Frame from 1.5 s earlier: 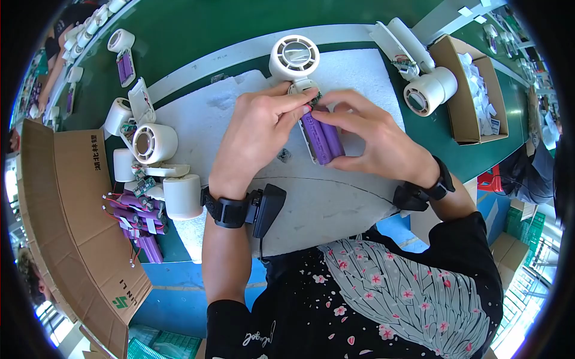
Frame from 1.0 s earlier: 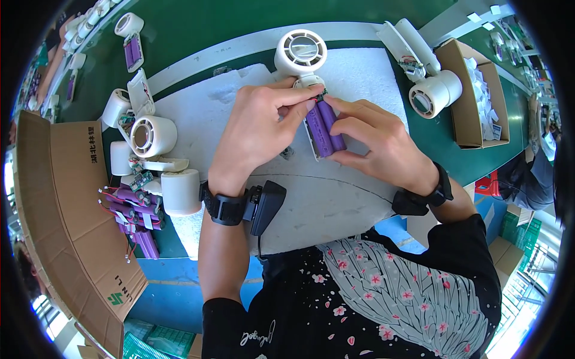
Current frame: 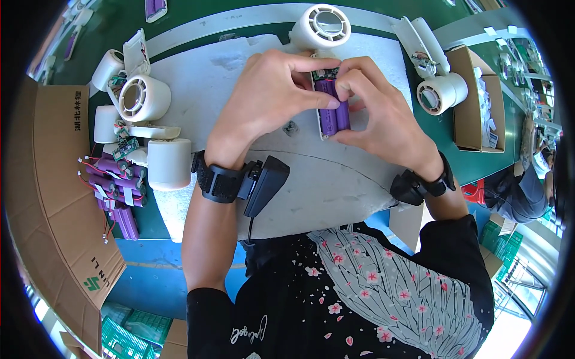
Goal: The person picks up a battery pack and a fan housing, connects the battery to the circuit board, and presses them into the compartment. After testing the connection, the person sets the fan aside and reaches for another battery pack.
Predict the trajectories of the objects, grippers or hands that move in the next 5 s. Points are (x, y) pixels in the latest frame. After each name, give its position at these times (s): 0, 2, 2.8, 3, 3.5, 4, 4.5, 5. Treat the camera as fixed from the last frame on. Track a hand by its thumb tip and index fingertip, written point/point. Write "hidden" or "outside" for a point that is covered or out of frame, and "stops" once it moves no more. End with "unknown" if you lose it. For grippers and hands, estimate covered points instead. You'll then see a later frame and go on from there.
white handheld fan housing: (324, 65) outside stops
purple battery pack: (332, 107) outside stops
white handheld fan housing: (141, 83) (159, 69) (346, 44) (325, 73) (340, 99) (341, 96) (341, 83) (336, 80)
purple battery pack: hidden (103, 161) (103, 161) (103, 161) (102, 163) (89, 146) (388, 85) (385, 77)
left hand: (331, 103)/(334, 69) (356, 83)/(357, 82) (347, 47)/(339, 44) (352, 62)/(334, 50) (349, 82)/(346, 58) (332, 81)/(347, 73) (327, 92)/(344, 78) (327, 76)/(341, 59)
right hand: (340, 134)/(345, 95) (171, 49)/(145, 51) (367, 79)/(369, 69) (339, 97)/(347, 82) (100, 159)/(103, 141) unknown

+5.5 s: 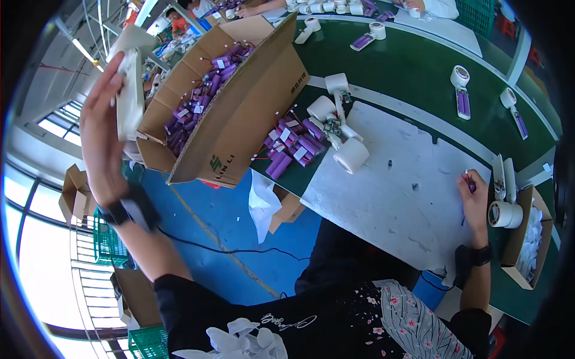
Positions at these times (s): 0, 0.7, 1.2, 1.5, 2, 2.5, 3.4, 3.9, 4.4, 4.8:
white handheld fan housing: (339, 95) (339, 95) (339, 95) (336, 92) (448, 166) (448, 175) stops
purple battery pack: (471, 184) (468, 190) (459, 194) (453, 193) (466, 193) (459, 200) (451, 204) (455, 202) stops
left hand: (119, 78)/(128, 56) (146, 58)/(154, 52) (343, 101)/(338, 77) (335, 90)/(340, 77) (444, 156)/(449, 146) (435, 184)/(442, 179) (432, 191)/(445, 184) (436, 193)/(447, 171) (437, 190)/(443, 175) (436, 189)/(440, 177)
right hand: (460, 178)/(464, 183) (458, 184)/(461, 188) (448, 189)/(452, 188) (444, 188)/(448, 188) (450, 185)/(454, 185) (448, 195)/(452, 181) (437, 204)/(438, 195) (445, 194)/(448, 180) (444, 192)/(450, 182) (446, 188)/(451, 179)

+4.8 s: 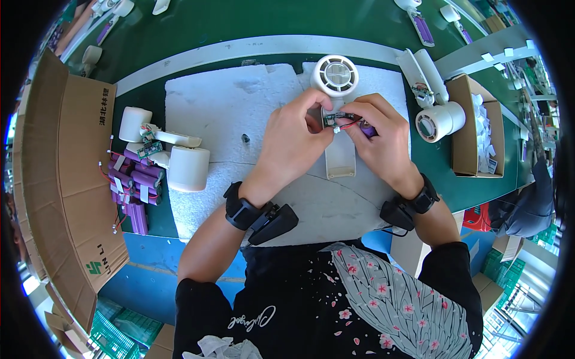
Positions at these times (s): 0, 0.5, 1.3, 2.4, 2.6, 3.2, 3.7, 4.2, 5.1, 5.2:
purple battery pack: (367, 129) (367, 128) (377, 120) (364, 144) (364, 142) (371, 139) (367, 139) (365, 145) (367, 134) (367, 132)
left hand: (329, 130)/(327, 112) (331, 128)/(332, 108) (325, 131)/(341, 112) (333, 125)/(339, 112) (332, 126)/(339, 111) (337, 122)/(339, 112) (332, 127)/(341, 110) stops
right hand: (342, 122)/(345, 110) (341, 121)/(343, 109) (351, 121)/(354, 114) (346, 141)/(348, 136) (343, 140)/(346, 133) (350, 127)/(350, 121) (343, 135)/(346, 132) (346, 139)/(348, 138) (344, 130)/(347, 117) (345, 125)/(349, 110)

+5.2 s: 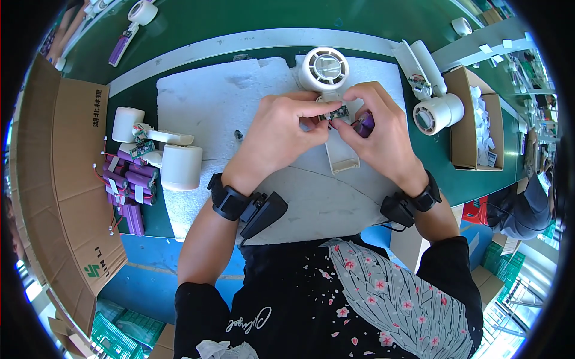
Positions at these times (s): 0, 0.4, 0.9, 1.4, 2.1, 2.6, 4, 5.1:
white handheld fan housing: (332, 105) (331, 105) (330, 106) (330, 106) (323, 94) stops
purple battery pack: (364, 125) (364, 121) (362, 121) (366, 123) (364, 121) (360, 123) (359, 121) (369, 141)
left hand: (323, 124)/(339, 102) (325, 124)/(338, 104) (323, 123)/(336, 102) (320, 121)/(337, 99) (317, 114)/(328, 95) stops
right hand: (340, 119)/(345, 103) (340, 124)/(337, 95) (337, 122)/(336, 96) (346, 131)/(338, 91) (377, 122)/(373, 102) (373, 133)/(374, 128) (383, 124)/(385, 117) (377, 169)/(341, 117)

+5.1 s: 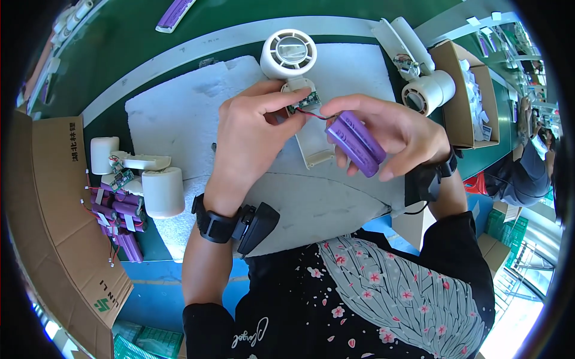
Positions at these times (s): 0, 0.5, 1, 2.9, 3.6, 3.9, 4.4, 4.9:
white handheld fan housing: (299, 93) (303, 97) (296, 97) (258, 112) (118, 87) stops
purple battery pack: (357, 144) (338, 144) (319, 143) (339, 114) outside stops
white handheld fan housing: (113, 167) (113, 167) (113, 167) (113, 167) (113, 167) (117, 142) (314, 65) (300, 143)
left hand: (298, 115)/(305, 88) (301, 114)/(309, 91) (296, 112)/(309, 91) (320, 117)/(315, 69) (323, 89)/(324, 60) (319, 110)/(314, 80) (318, 69)/(313, 70) (332, 97)/(328, 73)
right hand: (369, 167)/(322, 113) (356, 178)/(324, 117) (333, 168)/(316, 125) (339, 139)/(323, 92) (151, 148)/(141, 128) (153, 129)/(158, 114) (367, 78)/(374, 68) (148, 197)/(139, 171)

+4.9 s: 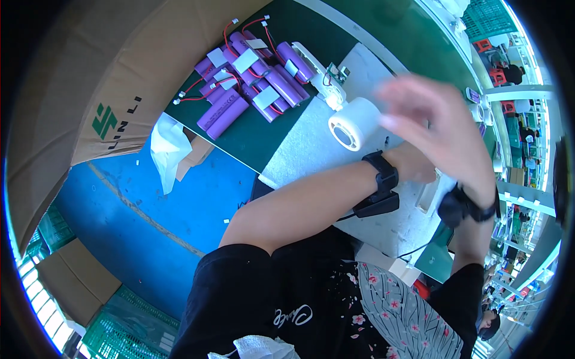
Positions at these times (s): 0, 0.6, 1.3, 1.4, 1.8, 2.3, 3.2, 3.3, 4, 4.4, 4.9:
white handheld fan housing: (433, 184) (430, 172) stops
purple battery pack: (256, 45) (256, 51) (440, 187) (437, 192) (428, 193) (427, 194) (423, 198) (422, 199) (436, 192) stops
left hand: (444, 176)/(450, 166) (424, 174)/(431, 167) (412, 182)/(419, 166) (410, 183)/(418, 165) (414, 183)/(422, 163) (416, 182)/(419, 171) (413, 182)/(428, 175) (411, 181)/(427, 174) (413, 180)/(432, 162) (416, 182)/(428, 167) (414, 180)/(424, 168)
right hand: (382, 123)/(380, 101) (246, 78)/(256, 41) (428, 176)/(436, 177) (424, 178)/(434, 179) (412, 185)/(427, 180) (413, 185)/(426, 177) (412, 193)/(421, 186) (410, 193)/(420, 186) (424, 183)/(434, 177) stops

